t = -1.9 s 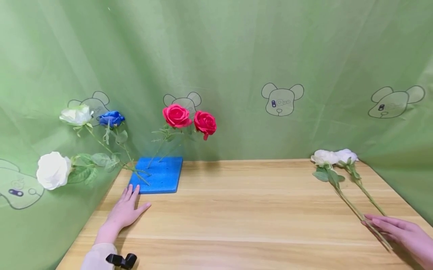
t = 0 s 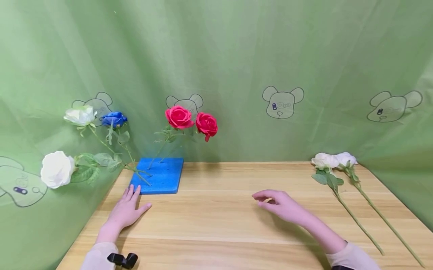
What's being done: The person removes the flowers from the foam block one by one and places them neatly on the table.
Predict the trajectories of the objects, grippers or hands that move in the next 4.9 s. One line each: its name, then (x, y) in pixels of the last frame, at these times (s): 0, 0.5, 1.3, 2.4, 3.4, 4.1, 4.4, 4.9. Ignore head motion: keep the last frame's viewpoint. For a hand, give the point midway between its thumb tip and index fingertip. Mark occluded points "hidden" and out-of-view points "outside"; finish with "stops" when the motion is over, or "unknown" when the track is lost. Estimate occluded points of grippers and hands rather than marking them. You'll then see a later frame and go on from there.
right hand: (265, 198) (240, 201) (206, 194) (175, 179) (166, 164) (162, 161) stops

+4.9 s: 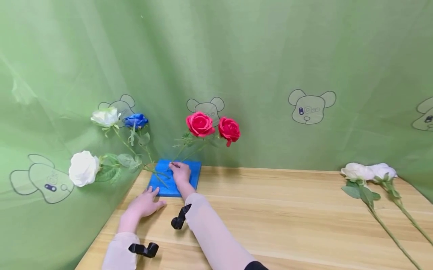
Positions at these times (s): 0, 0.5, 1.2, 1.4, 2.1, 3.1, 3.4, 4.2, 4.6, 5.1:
red rose with broad green leaves: (189, 141) (188, 145) (200, 146) (205, 149) (226, 154) (248, 165) (254, 166) (265, 166) (271, 166) (279, 169)
right hand: (181, 163) (182, 162) (184, 162) (185, 162) (190, 166) (206, 175) (211, 179) (223, 188) (233, 192) (250, 199)

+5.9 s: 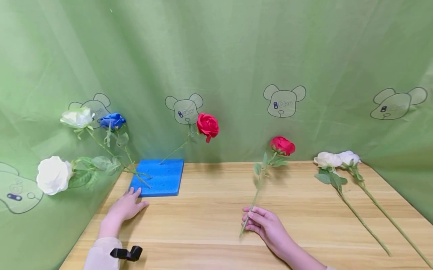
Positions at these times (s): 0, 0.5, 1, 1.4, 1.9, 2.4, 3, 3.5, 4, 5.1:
red rose with broad green leaves: (266, 167) (281, 171) (297, 182) (308, 186) (310, 184) (312, 184) (314, 185) stops
right hand: (254, 210) (281, 217) (315, 227) (333, 229) (341, 225) (349, 225) (357, 223) (352, 216) (338, 204) (259, 197)

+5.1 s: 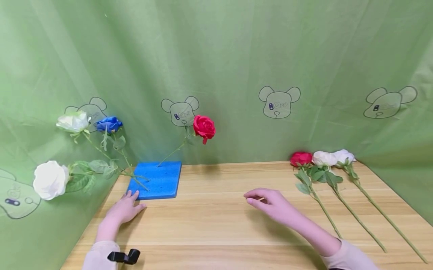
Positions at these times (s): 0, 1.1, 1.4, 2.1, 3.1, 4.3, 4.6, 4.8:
right hand: (256, 197) (203, 192) (194, 186) (182, 171) (177, 160) (178, 155) stops

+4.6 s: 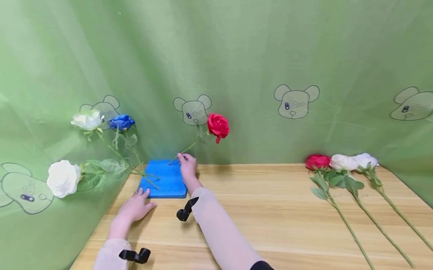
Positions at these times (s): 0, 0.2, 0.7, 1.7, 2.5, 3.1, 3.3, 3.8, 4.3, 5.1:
red rose with a drooping petal: (201, 136) (199, 135) (199, 136) (204, 137) (219, 142) (221, 145) (223, 147) (240, 151) (260, 158) (281, 166)
right hand: (189, 154) (189, 153) (190, 153) (188, 153) (194, 161) (198, 175) (202, 180) (218, 187) (240, 194) (269, 206)

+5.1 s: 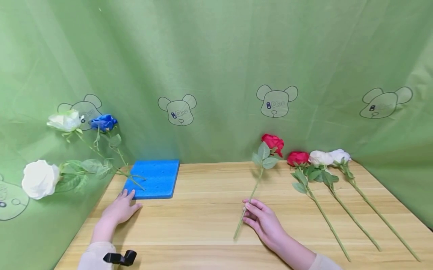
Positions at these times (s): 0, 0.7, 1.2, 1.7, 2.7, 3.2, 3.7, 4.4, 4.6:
red rose with a drooping petal: (264, 163) (273, 171) (282, 177) (284, 177) stops
right hand: (253, 201) (280, 209) (298, 211) (304, 207) (312, 207) (313, 206) (308, 199) (278, 184) (268, 185)

